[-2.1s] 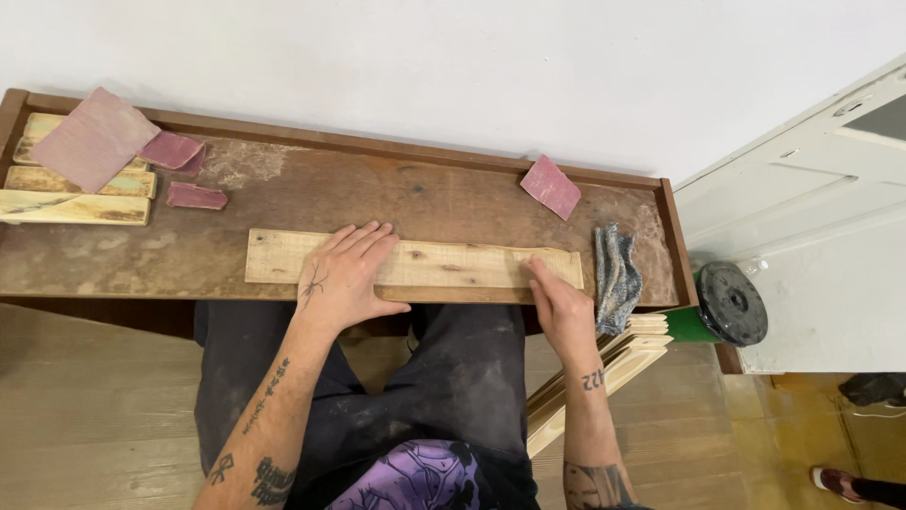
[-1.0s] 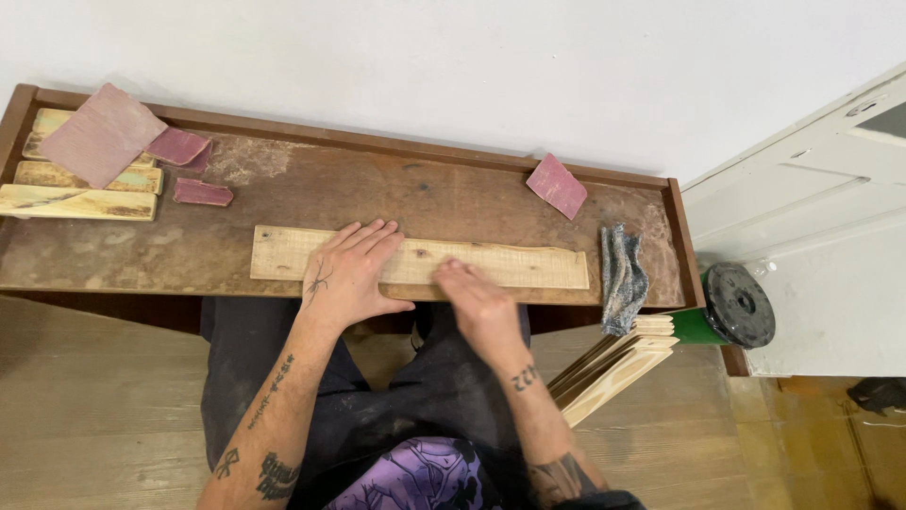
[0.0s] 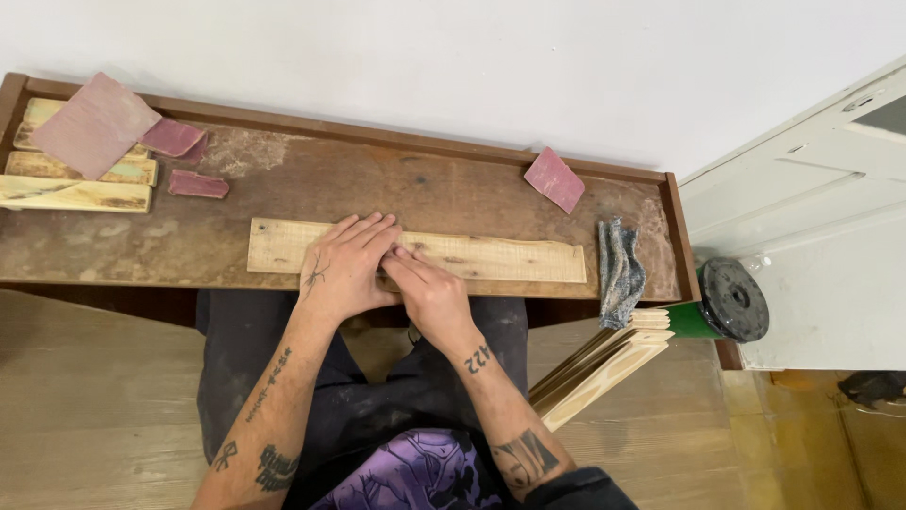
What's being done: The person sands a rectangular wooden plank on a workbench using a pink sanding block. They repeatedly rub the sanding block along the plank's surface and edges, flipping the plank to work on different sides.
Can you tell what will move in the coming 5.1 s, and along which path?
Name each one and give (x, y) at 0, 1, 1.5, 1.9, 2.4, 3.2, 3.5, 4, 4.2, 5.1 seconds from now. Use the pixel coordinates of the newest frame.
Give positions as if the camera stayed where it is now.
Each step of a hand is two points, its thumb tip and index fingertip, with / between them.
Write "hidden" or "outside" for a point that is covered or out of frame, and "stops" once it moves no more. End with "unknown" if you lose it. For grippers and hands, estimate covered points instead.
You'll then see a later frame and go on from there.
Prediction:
small pink sandpaper piece: (401, 255) (397, 261) (549, 257) (392, 261) (560, 265) (523, 265) (534, 258) (446, 268) (549, 267) (555, 261)
right hand: (402, 273)/(385, 262) (385, 274)/(372, 265) (543, 271)/(538, 254) (386, 279)/(374, 266) (556, 279)/(554, 261) (520, 283)/(512, 265) (522, 274)/(519, 254) (445, 285)/(432, 269) (539, 282)/(536, 262) (548, 279)/(539, 260)

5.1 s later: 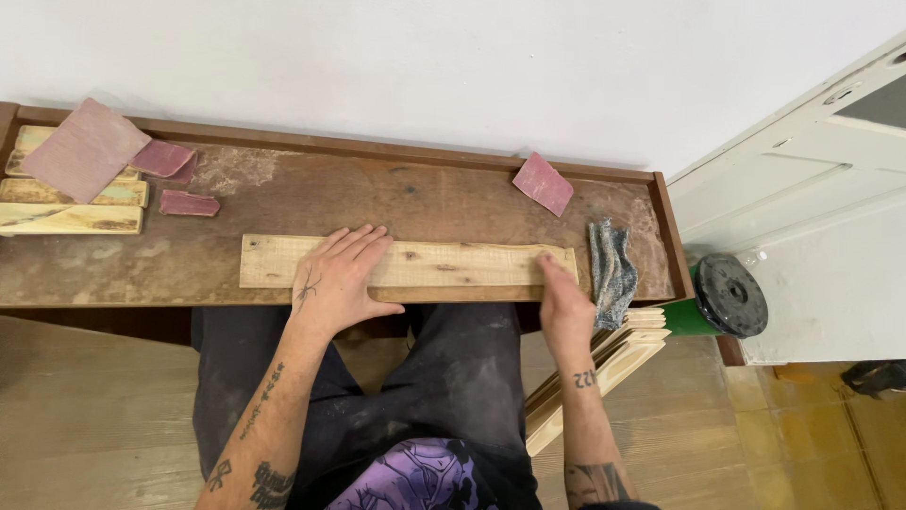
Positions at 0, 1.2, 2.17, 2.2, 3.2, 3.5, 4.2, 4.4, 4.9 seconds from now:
small pink sandpaper piece: (546, 259) (469, 251) (408, 264) (401, 265) (395, 278) (547, 256) (479, 263) (547, 254) (401, 276)
right hand: (541, 278)/(531, 259) (464, 269)/(454, 252) (398, 285)/(386, 268) (397, 287)/(384, 270) (402, 297)/(384, 284) (543, 274)/(535, 253) (482, 281)/(469, 263) (540, 272)/(535, 252) (408, 293)/(392, 278)

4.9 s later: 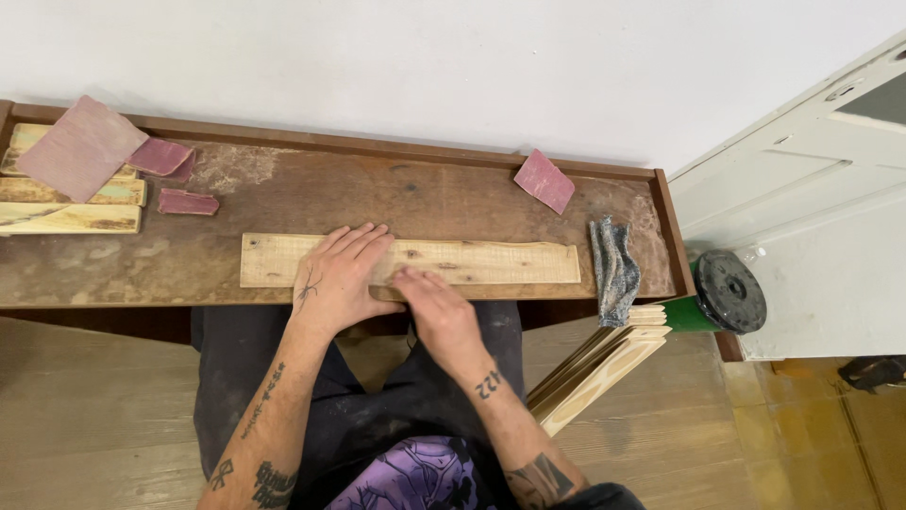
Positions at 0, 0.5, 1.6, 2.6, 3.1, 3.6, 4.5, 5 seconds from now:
small pink sandpaper piece: (403, 275) (466, 257) (395, 270) (438, 266) (448, 260) (507, 256) (534, 254) (389, 259)
right hand: (410, 292)/(394, 277) (461, 276)/(451, 256) (398, 290)/(383, 274) (440, 285)/(425, 268) (445, 278)/(433, 261) (504, 277)/(493, 259) (529, 270)/(520, 249) (385, 278)/(369, 262)

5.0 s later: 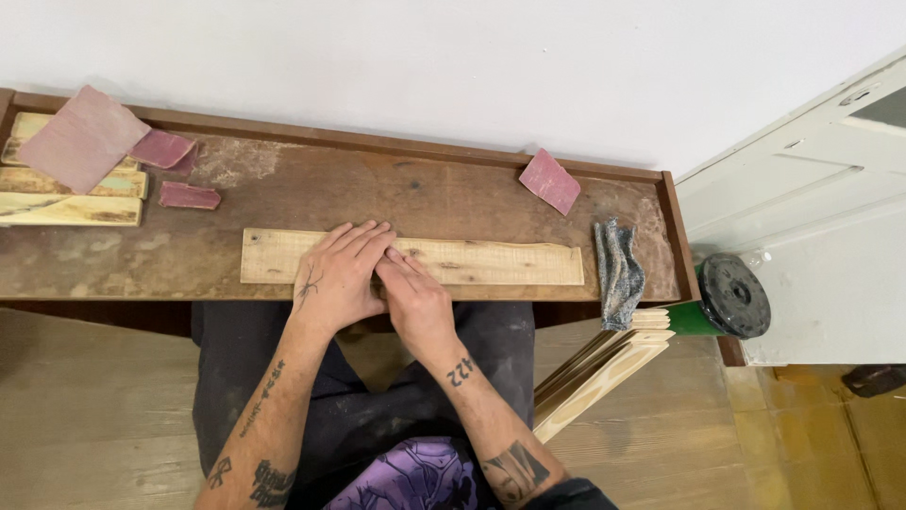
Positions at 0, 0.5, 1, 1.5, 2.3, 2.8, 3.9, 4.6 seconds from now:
small pink sandpaper piece: (394, 256) (527, 250) (466, 262) (406, 262) (392, 269) (286, 265) (457, 262) (463, 268)
left hand: (394, 303)/(393, 239) (402, 315)/(393, 245) (397, 316)/(395, 236) (401, 320)/(393, 234) (414, 289)/(408, 279) (348, 306)/(304, 250) (486, 361)/(469, 258) (492, 364)/(471, 260)
right hand: (390, 276)/(374, 259) (523, 270)/(517, 250) (463, 283)/(448, 265) (409, 283)/(393, 265) (441, 133)/(424, 147) (433, 145)/(426, 157) (423, 153)/(423, 157) (454, 139)/(471, 110)

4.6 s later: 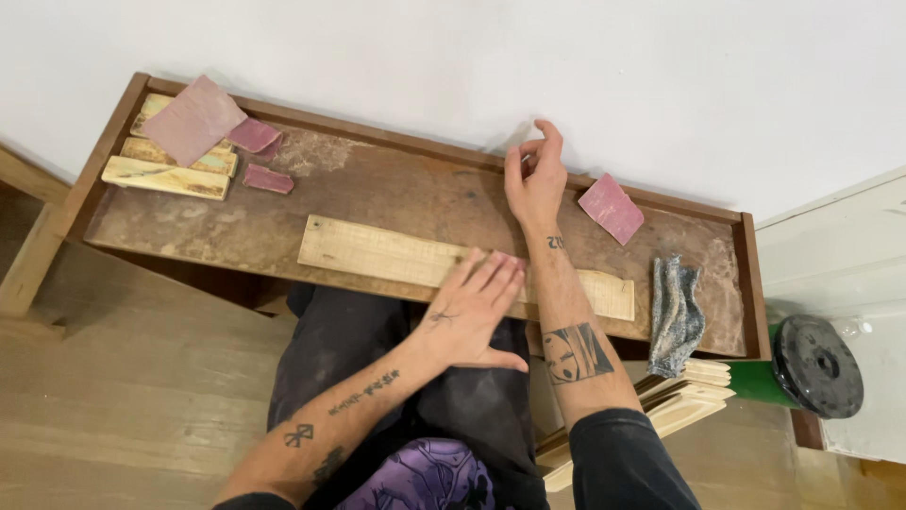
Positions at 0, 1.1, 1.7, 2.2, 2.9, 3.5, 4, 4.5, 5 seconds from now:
small pink sandpaper piece: (507, 275) (394, 248) (506, 275) (400, 248) (350, 250) (424, 257) (512, 264) (337, 238) (484, 271)
left hand: (521, 377)/(517, 269) (435, 335)/(408, 242) (529, 366)/(511, 266) (451, 333)/(420, 241) (395, 328)/(362, 241) (451, 321)/(433, 248) (535, 359)/(521, 264) (383, 307)/(349, 229) (496, 351)/(491, 267)
right hand: (518, 147)/(540, 120) (513, 148)/(519, 142) (511, 151)/(511, 145) (510, 152)/(508, 150) stops

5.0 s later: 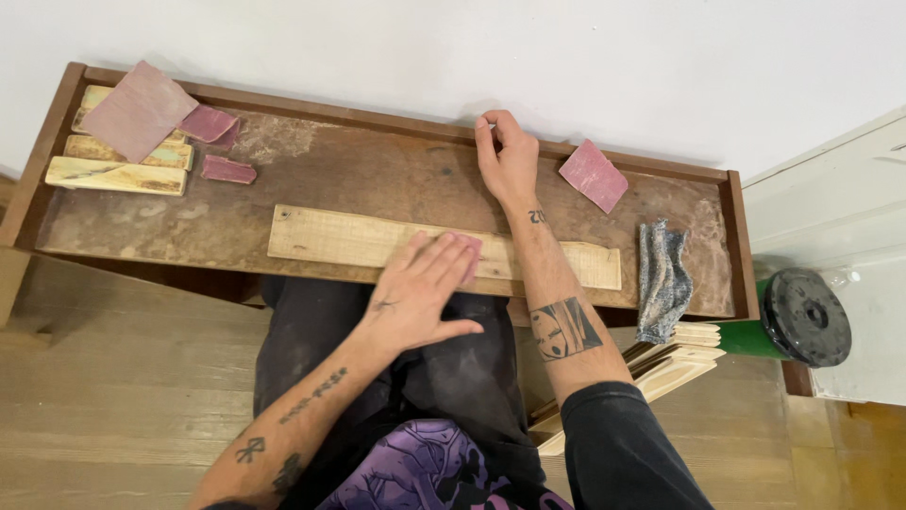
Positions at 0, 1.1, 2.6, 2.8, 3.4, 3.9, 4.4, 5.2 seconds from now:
small pink sandpaper piece: (463, 255) (321, 230) (314, 229) (417, 238) (322, 235) (496, 260) (408, 241) (392, 241)
left hand: (480, 336)/(469, 250) (380, 288)/(338, 219) (375, 285)/(317, 215) (474, 324)/(431, 232) (379, 300)/(325, 221) (524, 358)/(504, 258) (459, 314)/(424, 235) (459, 315)/(410, 228)

